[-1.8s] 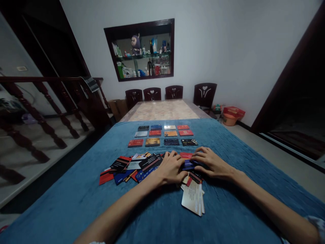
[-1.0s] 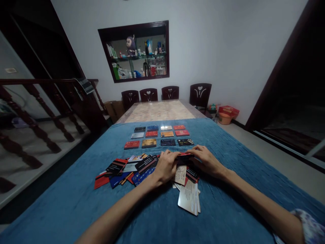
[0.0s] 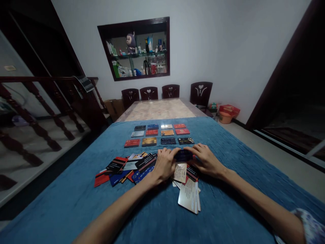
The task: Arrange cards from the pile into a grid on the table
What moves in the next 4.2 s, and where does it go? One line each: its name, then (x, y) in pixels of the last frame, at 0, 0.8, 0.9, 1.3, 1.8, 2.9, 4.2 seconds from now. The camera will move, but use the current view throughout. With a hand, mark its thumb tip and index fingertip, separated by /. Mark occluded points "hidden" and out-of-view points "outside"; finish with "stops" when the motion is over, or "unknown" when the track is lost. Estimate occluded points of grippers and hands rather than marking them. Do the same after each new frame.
blue card: (184, 155) (182, 155) (182, 155) (181, 153) (174, 147) (156, 131) (153, 126)
left hand: (173, 160)/(180, 150) (174, 162)/(178, 149) (174, 161)/(178, 149) (173, 160)/(176, 148) (168, 153)/(169, 144) (151, 136)/(153, 131) (149, 130)/(150, 128)
right hand: (190, 159)/(181, 147) (190, 160)/(183, 147) (190, 160)/(183, 147) (188, 158)/(182, 147) (180, 153)/(176, 143) (161, 136)/(160, 129) (157, 129)/(156, 125)

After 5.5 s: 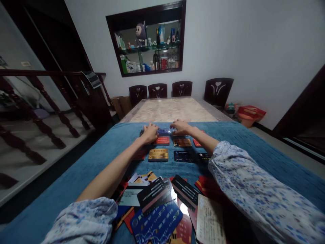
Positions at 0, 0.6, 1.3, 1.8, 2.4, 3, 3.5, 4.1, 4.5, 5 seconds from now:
cream card: (210, 220) (210, 220) (210, 220) (210, 220) (212, 228) (214, 232) outside (211, 212) (205, 200) (202, 191)
left hand: (157, 134)/(159, 132) (159, 140)/(162, 142) (167, 158)/(172, 159) (181, 185)/(188, 186) (196, 232)/(221, 223) (195, 238)/(221, 233) outside (207, 220)/(210, 224) (192, 203)/(205, 205) (184, 193)/(198, 186)
right hand: (173, 134)/(170, 129) (179, 138)/(176, 141) (190, 164)/(188, 166) (207, 193)/(204, 192) (216, 207)/(213, 206) (224, 208)/(222, 207) (224, 213)/(219, 213) (230, 233)/(221, 219) (221, 211)/(213, 207) (217, 196)/(206, 185)

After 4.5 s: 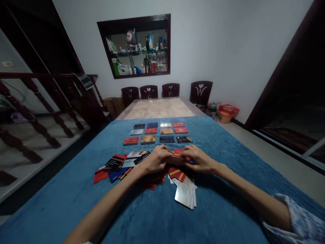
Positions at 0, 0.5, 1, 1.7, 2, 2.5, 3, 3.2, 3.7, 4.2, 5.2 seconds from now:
cream card: (176, 160) (175, 156) (175, 155) (174, 154) (174, 154) (174, 152) (172, 146) (171, 141) (168, 132) (167, 126) (166, 124)
left hand: (168, 161)/(175, 161) (164, 157)/(172, 152) (163, 159)/(170, 152) (164, 157)/(171, 151) (166, 159)/(171, 149) (167, 158)/(170, 148) (165, 152)/(167, 146) (164, 148)/(165, 144) (161, 137)/(163, 135) (161, 131)/(162, 129) (160, 128)/(162, 128)
right hand: (183, 162)/(179, 162) (183, 156)/(177, 152) (184, 157)/(176, 151) (183, 159)/(175, 149) (182, 159)/(175, 148) (180, 158)/(176, 148) (178, 152)/(175, 143) (177, 147)/(175, 140) (174, 137)/(173, 132) (172, 130)/(172, 127) (171, 125)/(170, 126)

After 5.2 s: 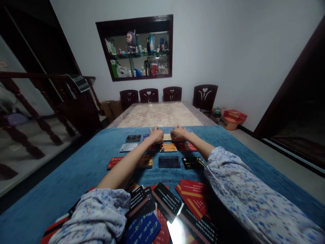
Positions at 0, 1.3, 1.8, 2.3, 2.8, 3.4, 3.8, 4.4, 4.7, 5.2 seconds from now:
black card with pale lettering: (136, 201) (136, 201) (136, 201) (136, 201) (136, 201) (129, 208) (128, 213) (122, 211) (122, 209) (126, 206)
left hand: (160, 141)/(162, 141) (160, 138)/(164, 136) (157, 145)/(161, 145) (146, 160)/(150, 161) (125, 191)/(132, 192) (123, 238)/(126, 215) (120, 237)/(126, 216) (113, 226)/(119, 214) (112, 220)/(123, 203) (109, 216)/(128, 195)
right hand: (174, 139)/(172, 139) (175, 138)/(172, 135) (179, 141)/(176, 144) (169, 152)/(168, 155) (152, 182)/(149, 179) (149, 216)/(136, 200) (148, 215)/(138, 202) (137, 210)/(136, 209) (133, 202)/(134, 201) (135, 198)/(135, 195)

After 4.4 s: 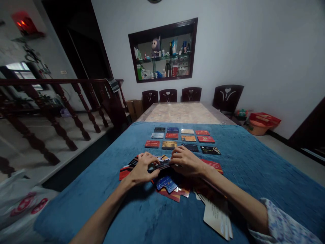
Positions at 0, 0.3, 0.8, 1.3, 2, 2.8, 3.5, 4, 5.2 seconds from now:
black card with pale lettering: (162, 165) (162, 163) (164, 162) (164, 161) (163, 159) (164, 158) (163, 157) (161, 149) (158, 127)
left hand: (157, 171)/(160, 167) (157, 168)/(162, 162) (154, 166)/(165, 157) (154, 161)/(160, 158) (154, 161)/(158, 156) (154, 165)/(160, 152) (153, 164)/(159, 153) (152, 155)/(158, 146) (153, 132)/(156, 128)
right hand: (172, 164)/(170, 165) (170, 159)/(169, 160) (170, 159)/(168, 159) (171, 161)/(167, 156) (172, 161)/(168, 153) (172, 164)/(168, 153) (171, 164)/(167, 153) (168, 156)/(165, 145) (164, 132)/(163, 127)

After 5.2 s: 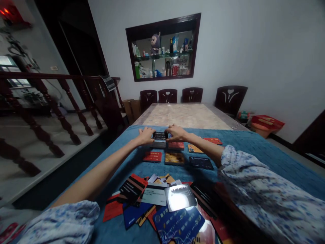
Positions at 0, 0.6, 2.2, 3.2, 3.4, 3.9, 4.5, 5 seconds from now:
black card with red stripe: (133, 188) (133, 188) (133, 188) (133, 188) (133, 188) (130, 191) (128, 195) (128, 195)
left hand: (153, 141)/(156, 134) (153, 138)/(157, 135) (154, 139)/(157, 134) (143, 148)/(147, 147) (140, 154)/(143, 156) (124, 180)/(132, 176) (122, 202)/(138, 184) (127, 201)/(137, 186)
right hand: (167, 141)/(165, 134) (166, 138)/(165, 134) (167, 142)/(165, 136) (160, 140)/(159, 142) (156, 148)/(155, 150) (140, 190)/(141, 181) (137, 209)/(139, 191) (139, 205)/(140, 192)

